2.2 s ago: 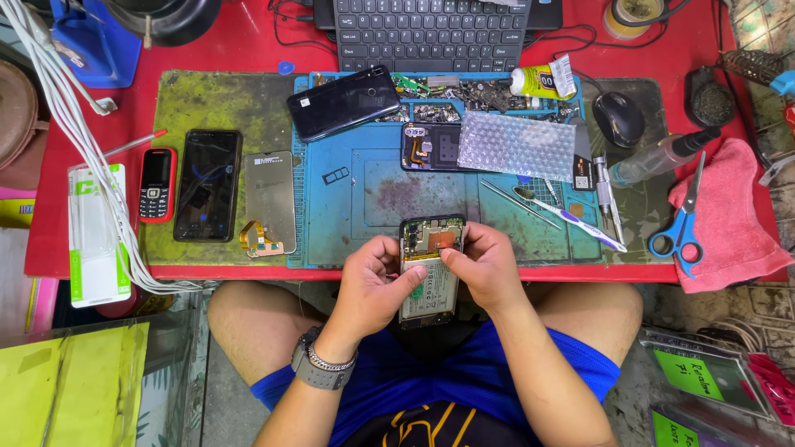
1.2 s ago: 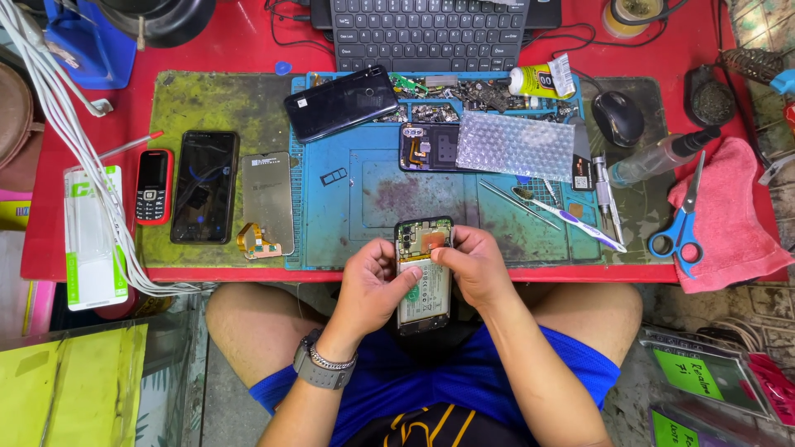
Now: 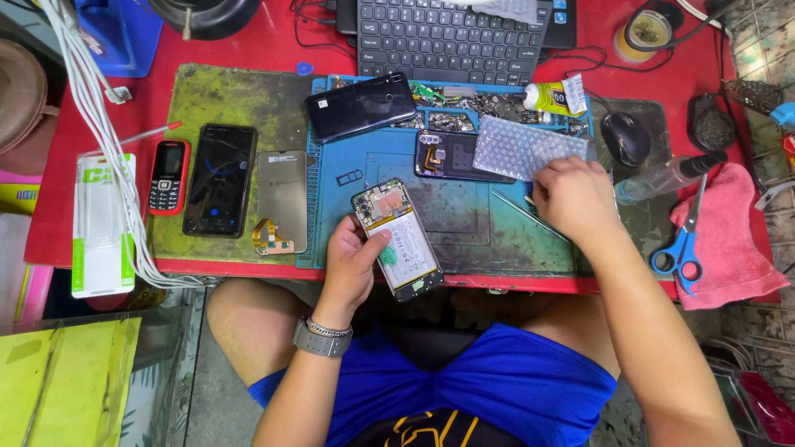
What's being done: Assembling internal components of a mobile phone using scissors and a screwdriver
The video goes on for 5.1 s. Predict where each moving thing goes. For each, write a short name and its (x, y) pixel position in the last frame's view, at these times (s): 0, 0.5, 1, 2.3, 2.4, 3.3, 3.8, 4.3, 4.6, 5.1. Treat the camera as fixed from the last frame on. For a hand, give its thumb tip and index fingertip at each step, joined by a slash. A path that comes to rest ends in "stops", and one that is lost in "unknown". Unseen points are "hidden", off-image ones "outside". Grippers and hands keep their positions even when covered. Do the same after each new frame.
opened phone with exposed battery: (396, 240) (396, 241) (395, 242) (446, 239) (451, 233) (460, 231) stops
bubble wrap sleeve: (530, 151) (537, 140) (547, 125) (446, 233) (449, 228) stops
left hand: (394, 231)/(377, 221) (393, 231)/(377, 219) (388, 234)/(372, 220) (400, 228)/(391, 208) (409, 230)/(394, 205) (424, 255)/(420, 209) (436, 265)/(439, 230) (438, 261)/(438, 231) (443, 266)/(444, 219) (444, 263)/(439, 221)
right hand: (537, 187)/(541, 184) (536, 177)/(535, 162) (545, 163)/(550, 164) (486, 273)/(469, 211) (491, 265)/(472, 206) (491, 267)/(474, 205) (492, 249)/(489, 216) (465, 268)/(465, 236) (492, 240)/(491, 216) (539, 161)/(576, 141)

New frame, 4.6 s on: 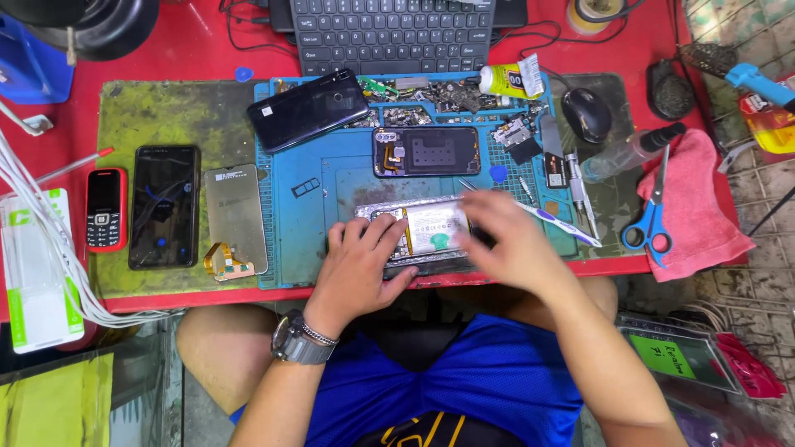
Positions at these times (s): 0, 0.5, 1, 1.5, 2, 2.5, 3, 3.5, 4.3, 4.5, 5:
black motherboard cover plate: (515, 139) (513, 133) (500, 190) (469, 214) (469, 218) (466, 218) (468, 215) (472, 213) (425, 228) (418, 223) (438, 207)
left hand: (411, 271)/(406, 222) (410, 268)/(401, 224) (386, 273)/(382, 228) (402, 270)/(396, 227) (405, 269)/(393, 233) (405, 269)/(391, 243) (400, 270)/(396, 236) (397, 269)/(399, 236) (375, 265)/(372, 218) (376, 266)/(376, 224) (400, 281)/(399, 245)
right hand: (458, 238)/(454, 214) (501, 147)/(536, 123) (514, 185)/(513, 180) (465, 217)/(477, 218) (459, 219)/(475, 222) (456, 220)/(472, 223) (458, 217)/(473, 218) (491, 201)/(475, 204) (427, 262)/(424, 200) (418, 247)/(407, 199) (425, 226)/(437, 187)

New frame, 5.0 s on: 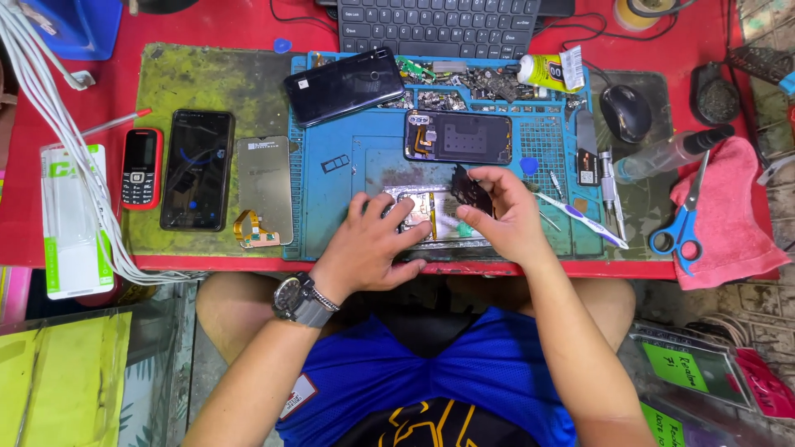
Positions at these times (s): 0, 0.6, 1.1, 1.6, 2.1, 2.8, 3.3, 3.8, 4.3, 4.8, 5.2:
black motherboard cover plate: (471, 192) (473, 192) (472, 193) (454, 210) (443, 208) (423, 222) (420, 225) (422, 220) stops
left hand: (425, 263)/(427, 228) (427, 273)/(429, 236) (433, 250)/(426, 210) (408, 253)/(403, 191) (398, 241)/(401, 221) (400, 250)/(404, 200) (396, 236)/(407, 218) (405, 238)/(407, 221) (420, 241)/(419, 210) (424, 237)/(425, 217) (424, 237)/(423, 222)
right hand: (455, 211)/(471, 173) (458, 211)/(474, 171) (456, 213)/(473, 171) (448, 240)/(452, 185) (435, 233)/(436, 188) (421, 250)/(417, 211) (422, 250)/(413, 212) (432, 239)/(430, 212) (431, 241)/(427, 207) (437, 244)/(434, 219) (441, 244)/(433, 224)

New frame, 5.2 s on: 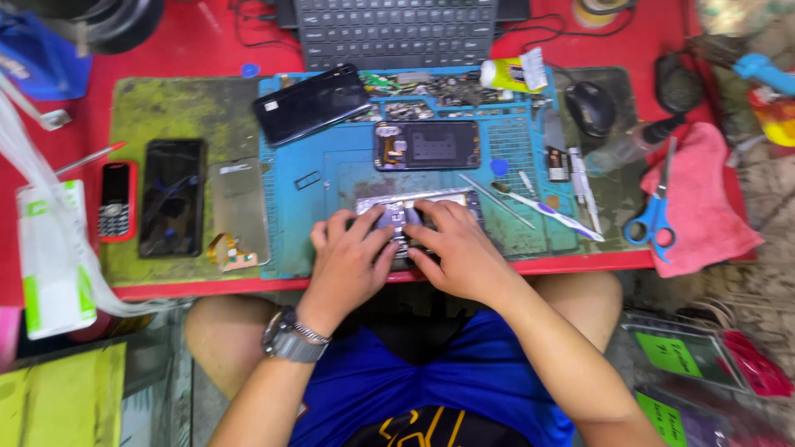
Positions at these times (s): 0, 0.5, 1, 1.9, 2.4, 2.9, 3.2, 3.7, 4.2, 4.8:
silver precision screwdriver: (578, 178) (578, 178) (578, 168) (448, 125) (340, 121) (346, 127) (400, 153) (406, 167) (408, 168) (363, 192)
left hand: (396, 246)/(394, 231) (406, 264)/(398, 227) (407, 263)/(398, 225) (400, 268)/(391, 232) (393, 268)/(383, 235) stops
right hand: (413, 252)/(404, 232) (506, 220)/(508, 213) (570, 180)/(585, 179) (435, 143)/(461, 101) (339, 131)/(340, 82) (343, 139)/(346, 89) (389, 167)/(409, 118) (396, 176)/(417, 132) (397, 177)/(416, 133) (362, 194)/(334, 179)

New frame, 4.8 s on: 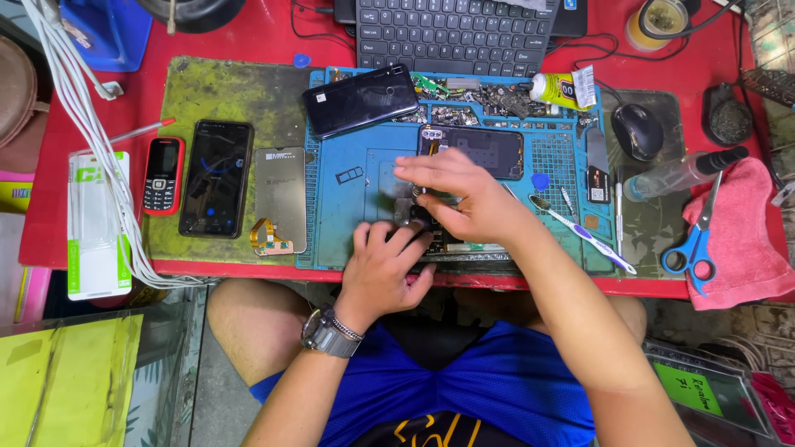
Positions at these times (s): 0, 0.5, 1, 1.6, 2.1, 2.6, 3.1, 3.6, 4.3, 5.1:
silver precision screwdriver: (420, 191) (422, 194) (423, 188) (419, 200) (395, 135) (408, 141) (436, 198) (448, 217) (442, 235) (413, 254)
left hand: (430, 265)/(432, 238) (429, 265)/(431, 240) (430, 264)/(431, 239) (428, 265)/(430, 239) (427, 266)/(425, 237) (390, 233)/(392, 221) (395, 221)/(392, 216) (418, 235)/(414, 234) (421, 268)/(421, 246) (414, 264)/(410, 250)
right hand: (415, 193)/(391, 175) (414, 200)/(400, 180) (415, 196)/(406, 171) (415, 203)/(396, 186) (388, 138)/(393, 102) (402, 145)/(416, 105) (432, 210)/(451, 165) (442, 227)/(453, 186) (438, 239)/(435, 206) (423, 254)/(402, 238)

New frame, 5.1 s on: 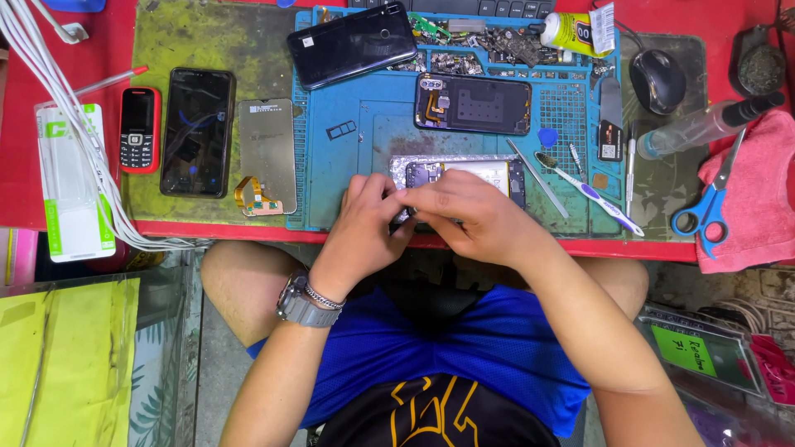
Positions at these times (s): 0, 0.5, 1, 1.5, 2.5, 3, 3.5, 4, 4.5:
black motherboard cover plate: (424, 181) (424, 182) (427, 181) (435, 187) (435, 187) (443, 192) (445, 196) (437, 187) (436, 186)
silver precision screwdriver: (407, 214) (401, 217) (402, 215) (436, 197) (462, 150) (468, 161) (466, 178) (463, 195) (453, 201)
left hand: (410, 226)/(406, 211) (409, 230)/(400, 219) (410, 229)/(406, 215) (361, 111)/(362, 112) (365, 119)/(363, 119) (424, 185)/(417, 181) (428, 196)/(421, 196) (424, 232)/(432, 216) (422, 235)/(426, 220)
right hand: (418, 213)/(395, 195) (408, 219)/(389, 198) (422, 209)/(391, 198) (438, 205)/(424, 170) (465, 161)/(478, 111) (468, 172)/(484, 125) (466, 184)/(475, 142) (463, 202)/(454, 169) (462, 207)/(442, 183)

